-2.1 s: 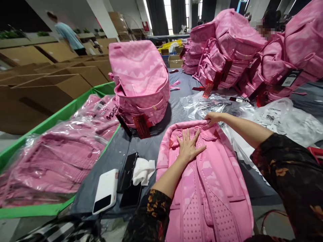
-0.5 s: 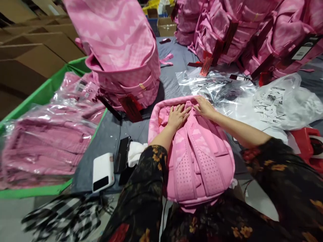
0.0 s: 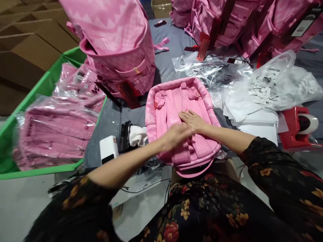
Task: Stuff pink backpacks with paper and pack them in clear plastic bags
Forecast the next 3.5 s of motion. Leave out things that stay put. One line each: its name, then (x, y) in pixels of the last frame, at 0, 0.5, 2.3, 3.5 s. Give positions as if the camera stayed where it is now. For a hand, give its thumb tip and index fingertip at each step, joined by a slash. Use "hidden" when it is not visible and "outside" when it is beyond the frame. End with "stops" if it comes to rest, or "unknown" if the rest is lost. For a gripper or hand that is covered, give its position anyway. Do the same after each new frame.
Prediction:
pink backpack: (183, 124) (184, 124) (190, 139) (191, 139)
clear plastic bag: (212, 73) (212, 73) (215, 76) (185, 103)
left hand: (193, 128)/(191, 134) (190, 134)/(193, 128) (190, 121)/(184, 110) (175, 125)/(167, 118)
right hand: (182, 123)/(178, 116) (184, 158)/(179, 156) (246, 60)/(239, 66) unknown

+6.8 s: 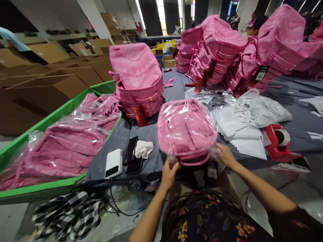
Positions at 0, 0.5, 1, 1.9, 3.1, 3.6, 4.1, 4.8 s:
pink backpack: (186, 130) (185, 119) (185, 119) (185, 119) (185, 119) (185, 119) (185, 119) (187, 116)
clear plastic bag: (187, 132) (183, 131) (184, 131) (184, 131) (185, 129) (196, 129) (190, 126) (193, 126)
black and red hang tags: (212, 171) (212, 171) (207, 165) (211, 159) (210, 148) hidden hidden hidden
right hand: (217, 148)/(217, 152) (217, 158)/(218, 154) (212, 165)/(210, 161) (216, 158)/(213, 159) (222, 128)/(216, 129) (234, 131)/(227, 127) (242, 147)/(241, 151) (201, 141)/(197, 136)

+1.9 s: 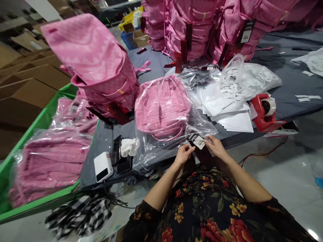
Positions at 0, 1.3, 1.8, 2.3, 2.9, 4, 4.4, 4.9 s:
pink backpack: (163, 108) (163, 108) (163, 108) (163, 108) (164, 104) (159, 107) (160, 110) (158, 112)
clear plastic bag: (167, 121) (167, 118) (176, 116) (173, 114) (176, 113) (171, 117) (170, 118) (168, 122)
black and red hang tags: (198, 143) (194, 134) hidden hidden hidden hidden hidden hidden
left hand: (197, 146)/(193, 150) (187, 132)/(197, 125) unknown
right hand: (203, 141)/(202, 141) (203, 110)/(198, 111) (214, 111)/(207, 108) (227, 125)/(228, 129) (184, 128)/(179, 123) (178, 124)/(177, 122) (181, 130)/(178, 122) (221, 127)/(224, 120)

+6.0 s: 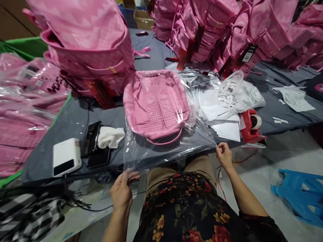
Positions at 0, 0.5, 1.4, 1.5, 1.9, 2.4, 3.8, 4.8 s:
clear plastic bag: (163, 120) (165, 114) (163, 118) (162, 119) (163, 116) (163, 113) (158, 110) (158, 109)
left hand: (127, 173)/(129, 171) (126, 156)/(130, 163) (126, 166)/(136, 161) (128, 167)/(135, 161) (125, 156)/(127, 153) (135, 138)/(131, 134) (160, 130)/(156, 137) (159, 130)/(156, 136)

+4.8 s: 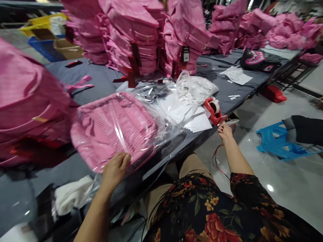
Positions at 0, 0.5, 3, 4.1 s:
pink backpack: (115, 131) (112, 131) hidden (119, 125)
clear plastic bag: (120, 134) (122, 132) hidden (127, 127)
right hand: (220, 117)/(224, 125) (135, 152)/(145, 141) (198, 120)/(203, 126) (119, 171)/(123, 162)

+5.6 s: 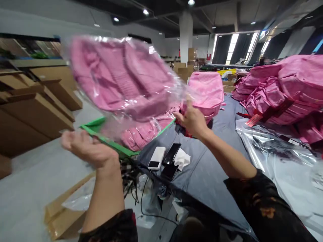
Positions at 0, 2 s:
pink backpack: (124, 77) (150, 136)
clear plastic bag: (126, 82) (152, 133)
pink backpack: (206, 91) (243, 174)
left hand: (95, 135)/(86, 128) (219, 205)/(238, 189)
right hand: (170, 121)/(179, 108) outside

